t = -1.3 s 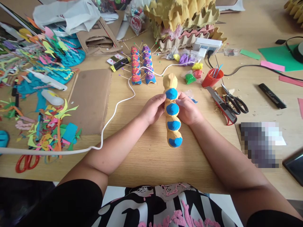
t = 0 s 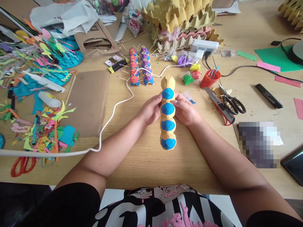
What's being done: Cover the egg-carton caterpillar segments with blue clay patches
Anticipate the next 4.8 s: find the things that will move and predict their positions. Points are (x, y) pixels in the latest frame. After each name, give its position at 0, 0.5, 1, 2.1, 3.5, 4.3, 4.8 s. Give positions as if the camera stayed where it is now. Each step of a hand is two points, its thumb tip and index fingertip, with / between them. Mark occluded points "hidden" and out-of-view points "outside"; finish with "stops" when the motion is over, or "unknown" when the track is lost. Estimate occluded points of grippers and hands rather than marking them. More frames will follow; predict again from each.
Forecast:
left hand: (162, 93)/(167, 93) (162, 93)/(164, 95) (163, 93)/(165, 96) (160, 89)/(167, 90) (163, 91)/(170, 94) (163, 93)/(170, 100) (164, 92)/(168, 100)
right hand: (171, 100)/(171, 98) (171, 98)/(172, 100) (171, 98)/(172, 100) (174, 95)/(172, 100) (177, 91)/(169, 99) (176, 92)/(171, 98) (173, 95)/(170, 99)

